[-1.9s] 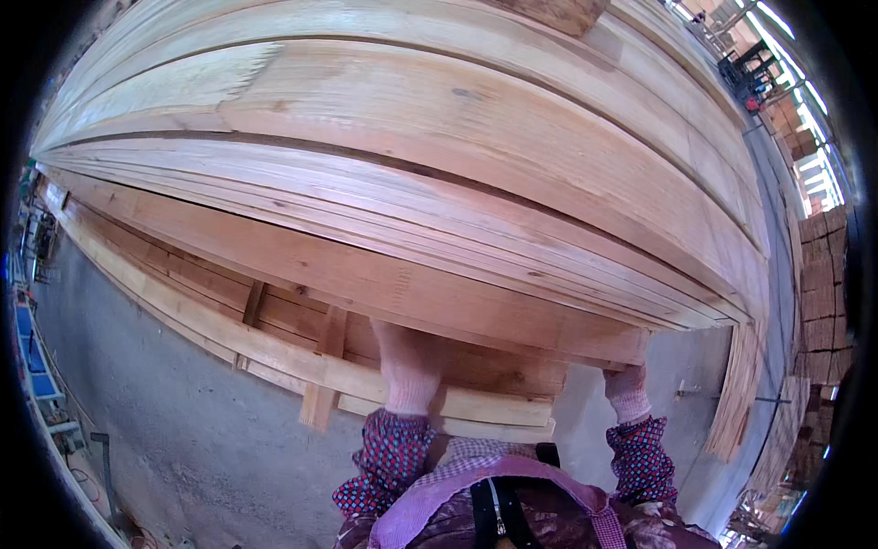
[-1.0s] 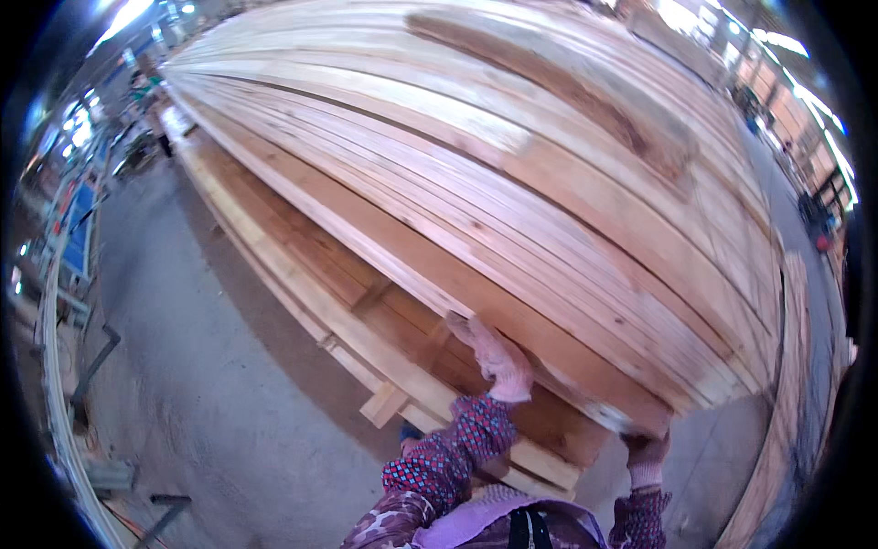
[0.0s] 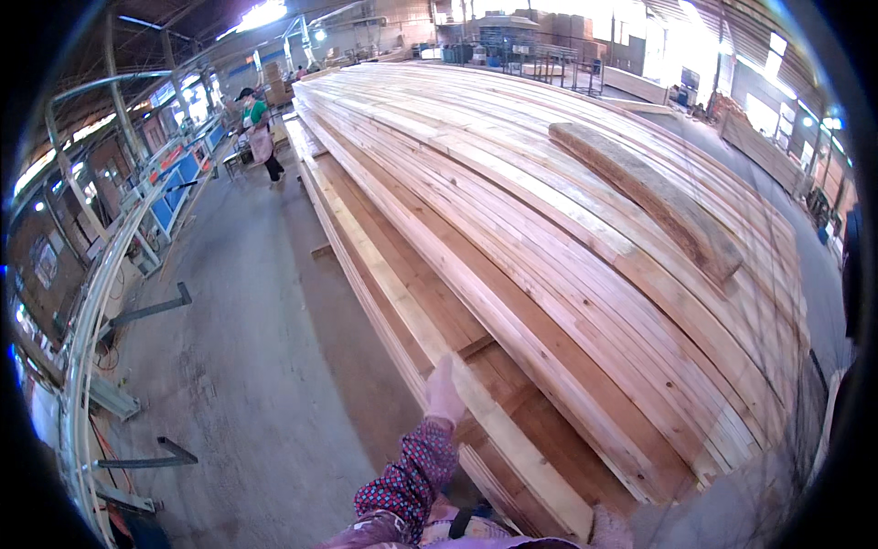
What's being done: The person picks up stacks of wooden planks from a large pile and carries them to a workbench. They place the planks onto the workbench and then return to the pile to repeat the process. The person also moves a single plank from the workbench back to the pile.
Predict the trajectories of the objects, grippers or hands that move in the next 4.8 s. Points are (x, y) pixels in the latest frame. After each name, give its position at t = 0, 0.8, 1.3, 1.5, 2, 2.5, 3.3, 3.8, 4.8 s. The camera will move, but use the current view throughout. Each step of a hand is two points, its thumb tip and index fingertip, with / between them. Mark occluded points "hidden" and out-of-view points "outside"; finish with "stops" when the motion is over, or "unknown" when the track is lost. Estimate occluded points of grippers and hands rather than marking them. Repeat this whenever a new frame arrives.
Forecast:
long pale finger-jointed plank: (428, 336) (470, 287) (459, 295) (461, 309) (448, 334) (437, 329) (420, 302) (420, 302) (375, 208)
left hand: (444, 358)/(458, 357) (540, 345)/(529, 332) (524, 368)/(520, 357) (533, 391)/(526, 382) (509, 417)/(506, 404) (500, 435)/(499, 414) (478, 481)/(475, 488) (332, 424)/(340, 423) (283, 334)/(285, 337)
right hand: (583, 518)/(604, 497) (652, 507)/(682, 478) (637, 525)/(671, 497) (634, 533)/(670, 506) (602, 544)/(641, 518) (591, 539)/(626, 518) (514, 460)/(538, 430) (386, 397)/(409, 372) (351, 209)/(370, 199)

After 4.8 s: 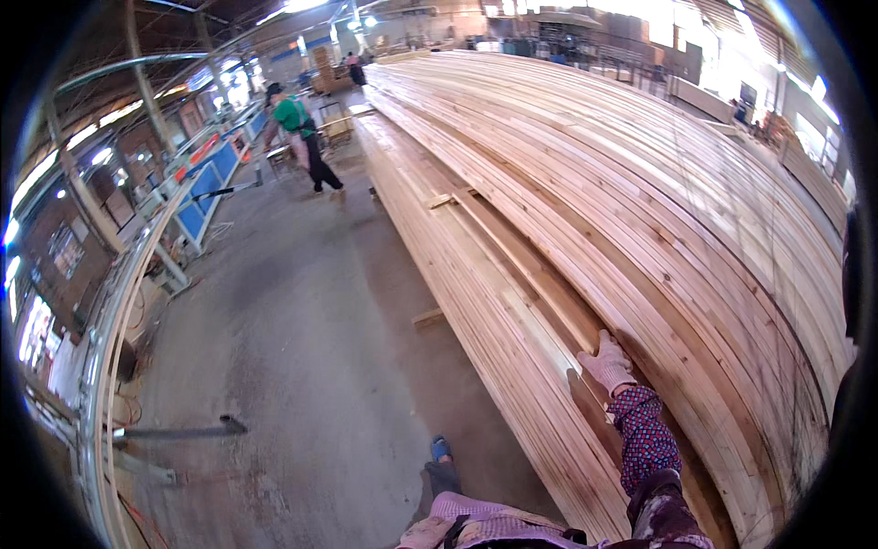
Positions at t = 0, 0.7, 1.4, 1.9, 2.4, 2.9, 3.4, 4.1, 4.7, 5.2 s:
long pale finger-jointed plank: (571, 316) (577, 378) (551, 361) (526, 331) (538, 328) (532, 342) (533, 343) (552, 400) (567, 405) (583, 424)
left hand: (449, 527)/(439, 515) (445, 284)/(450, 281) (446, 221)/(459, 222) (441, 216)/(467, 220) (439, 225)/(467, 216) (461, 229)/(476, 231) (449, 217)/(462, 234) (453, 216)/(456, 223) (470, 221)/(471, 228) (454, 225)/(454, 233)
right hand: (582, 356)/(603, 332) (596, 417)/(618, 395) (595, 423)/(621, 407) (564, 338)/(568, 351) (599, 344)/(589, 374) (579, 355)/(591, 362) (558, 318)/(569, 318) (556, 321)/(571, 326) (566, 332)/(587, 338) (538, 345)/(559, 341)

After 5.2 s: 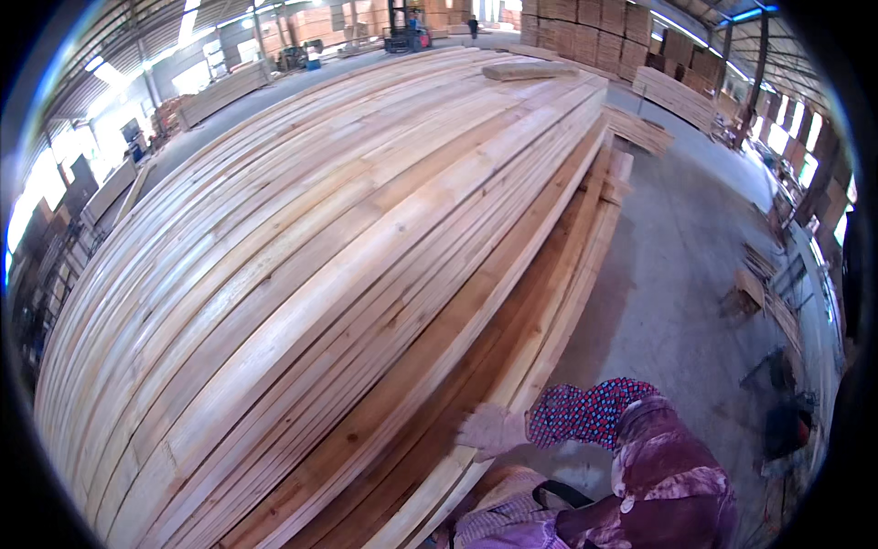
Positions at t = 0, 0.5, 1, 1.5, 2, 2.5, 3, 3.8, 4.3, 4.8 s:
long pale finger-jointed plank: (514, 384) (512, 373) (476, 393) (473, 417) (496, 398) (485, 400) (499, 373) (503, 386) (521, 361) (545, 332)
left hand: outside outside outside outside outside outside outside outside (382, 532)/(395, 503) (398, 529)/(392, 521)
right hand: (481, 461)/(464, 441) (483, 455)/(458, 432) (427, 482)/(412, 457) outside (423, 443)/(422, 417) (440, 456)/(429, 436) (471, 457)/(437, 428) (460, 469)/(446, 448) (442, 488)/(429, 468) (495, 372)/(492, 352)

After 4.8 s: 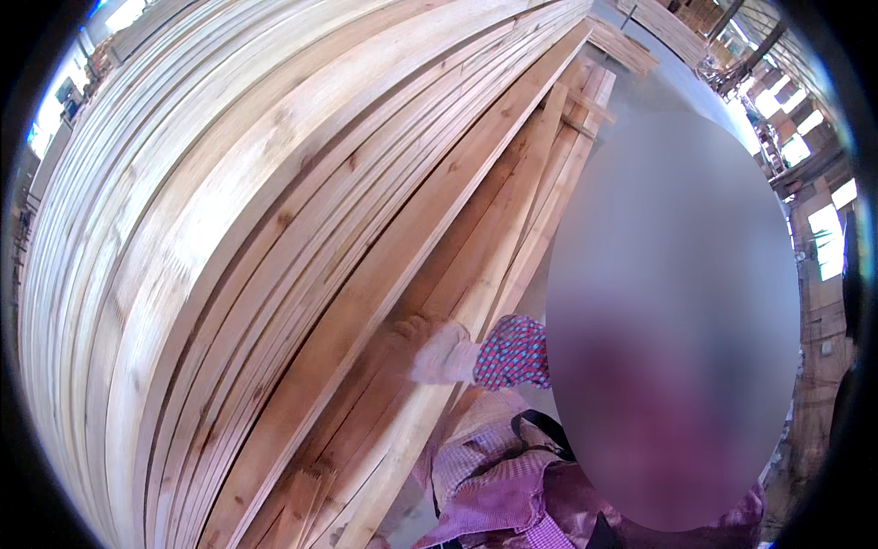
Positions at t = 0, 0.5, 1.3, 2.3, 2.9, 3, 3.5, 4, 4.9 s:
long pale finger-jointed plank: (460, 329) (419, 360) (338, 448) (419, 314) (395, 317) (394, 308) (390, 306) (405, 307) (348, 383)
bundle of short wooden planks: (299, 511) (299, 511) (299, 511) (286, 481) (239, 489) stops
left hand: (320, 536)/(317, 521) (344, 516)/(299, 545) outside/(251, 536) (259, 540)/(246, 543) (291, 479)/(302, 474) (311, 453)/(311, 445) (262, 475)/(258, 444) (251, 489)/(250, 467) (263, 538)/(263, 518)
right hand: (398, 371)/(397, 339) (437, 380)/(428, 345) (359, 479)/(313, 437) (366, 430)/(358, 395) (350, 421)/(345, 390) (363, 394)/(354, 360) (380, 356)/(384, 347) (397, 301)/(381, 272) (417, 308)/(384, 291)

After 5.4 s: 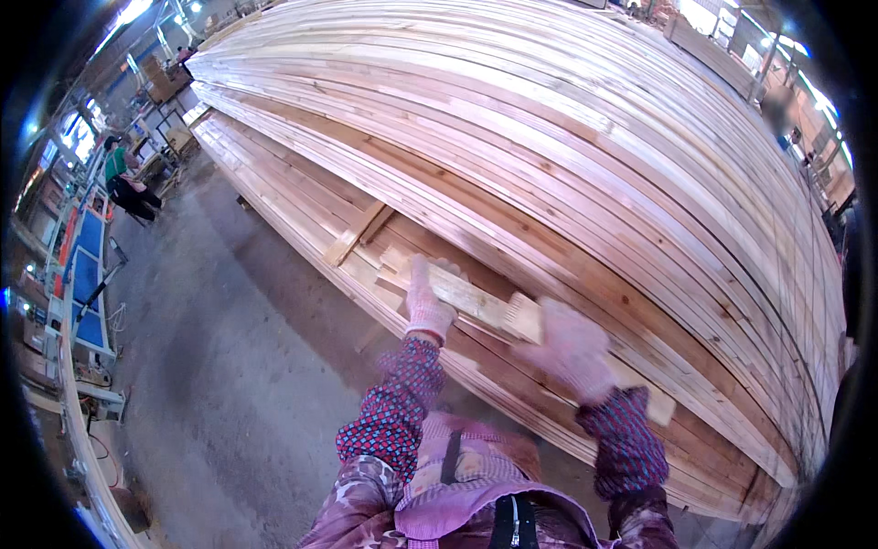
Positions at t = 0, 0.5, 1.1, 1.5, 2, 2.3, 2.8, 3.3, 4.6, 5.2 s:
bundle of short wooden planks: (491, 313) (469, 300) (459, 301) (452, 297) (344, 295) (246, 280) (186, 245) (170, 214) (154, 166) (147, 149)
left hand: (411, 258)/(429, 260) (476, 314)/(445, 313) (464, 313)/(452, 311) (427, 336)/(413, 331) (272, 341)/(277, 341) (211, 307)/(216, 308) (215, 373)/(220, 377) (184, 296)/(188, 301) (151, 225)/(152, 226) (144, 178)/(145, 180)
right hand: (517, 352)/(544, 313) (466, 305)/(495, 283) (461, 304)/(482, 277) (482, 351)/(506, 282) (356, 332)/(374, 270) (252, 309)/(268, 257) (189, 254)/(198, 230) (171, 222)/(179, 204) (155, 168)/(161, 159) (147, 152)/(153, 143)

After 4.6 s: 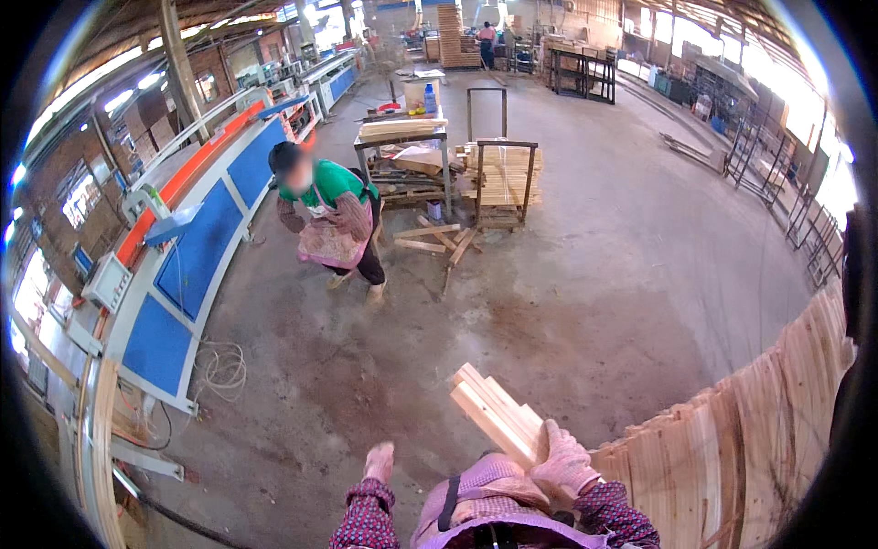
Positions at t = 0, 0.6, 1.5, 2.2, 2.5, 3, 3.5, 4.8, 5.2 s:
bundle of short wooden planks: (519, 432) (476, 239) (435, 196) (442, 147) (451, 136) (461, 146) (461, 148) (448, 174) (439, 166)
left hand: (391, 457)/(391, 455) (425, 319)/(421, 310) (431, 176)/(439, 185) (436, 132)/(445, 148) (456, 130)/(451, 138) (440, 119)/(448, 133) (432, 130)/(445, 140) (446, 160)/(449, 175) (433, 149)/(451, 161)
right hand: (527, 470)/(550, 427) (476, 259)/(499, 235) (444, 176)/(449, 185) (450, 136)/(452, 144) (462, 119)/(454, 132) (484, 131)/(466, 128) (486, 134)/(466, 130) (450, 160)/(456, 175) (446, 158)/(461, 168)

